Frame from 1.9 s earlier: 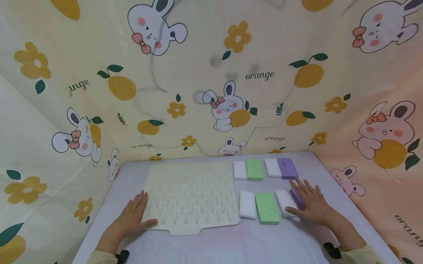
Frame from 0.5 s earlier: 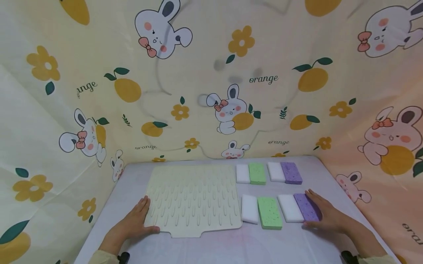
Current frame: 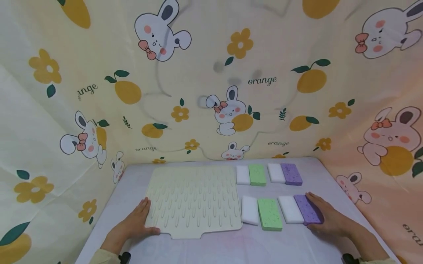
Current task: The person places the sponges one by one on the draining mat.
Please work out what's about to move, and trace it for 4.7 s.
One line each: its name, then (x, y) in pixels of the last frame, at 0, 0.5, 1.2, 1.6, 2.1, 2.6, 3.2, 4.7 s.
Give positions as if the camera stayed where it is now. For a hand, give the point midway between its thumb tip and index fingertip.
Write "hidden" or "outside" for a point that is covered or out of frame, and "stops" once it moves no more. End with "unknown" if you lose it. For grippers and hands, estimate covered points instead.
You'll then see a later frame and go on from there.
purple sponge: (308, 209) (310, 205) (303, 198) (304, 197) (304, 194) (287, 189) (262, 185) (218, 183)
right hand: (310, 211) (313, 206) (304, 199) (307, 198) (307, 196) (290, 191) (266, 186) (222, 184)

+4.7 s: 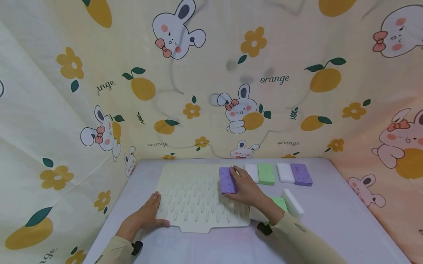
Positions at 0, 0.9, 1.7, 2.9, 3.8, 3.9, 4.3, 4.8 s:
purple sponge: (227, 180) (205, 177) (193, 175) (184, 173) stops
right hand: (231, 181) (209, 178) (198, 175) (189, 173) (186, 171) (186, 171) (189, 170) (208, 173)

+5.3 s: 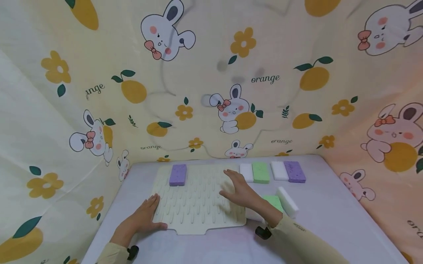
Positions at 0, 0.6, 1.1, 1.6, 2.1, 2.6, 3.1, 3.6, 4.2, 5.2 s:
white sponge: (288, 202) (288, 202) (288, 202) (288, 202) (287, 203) (287, 204) (289, 203) (290, 202) (290, 191) (266, 185)
right hand: (226, 181) (256, 187) (277, 192) (286, 200) (288, 202) (291, 202) (293, 202) (293, 201) (295, 191) (271, 185)

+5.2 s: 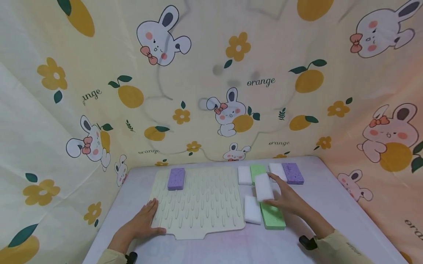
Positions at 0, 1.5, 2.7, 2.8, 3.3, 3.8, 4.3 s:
white sponge: (264, 187) (215, 181) (197, 178) (196, 178) (192, 178) stops
right hand: (269, 187) (221, 179) (202, 177) (201, 177) stops

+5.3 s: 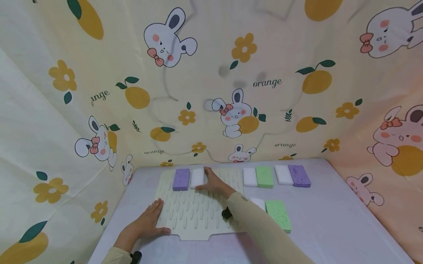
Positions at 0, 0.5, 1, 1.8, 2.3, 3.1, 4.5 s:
right hand: (204, 177) (204, 176) (208, 173) (235, 166) (260, 164) (287, 170) (304, 175)

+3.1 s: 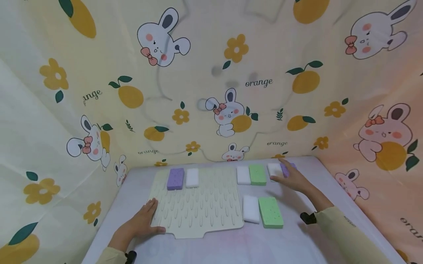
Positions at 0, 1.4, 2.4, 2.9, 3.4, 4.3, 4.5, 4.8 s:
purple sponge: (285, 169) (290, 172) (290, 171) (291, 171) (293, 168) (275, 167) (271, 168) (265, 168)
right hand: (279, 167) (295, 172) (294, 173) (296, 173) (297, 169) (279, 168) (274, 168) (269, 168)

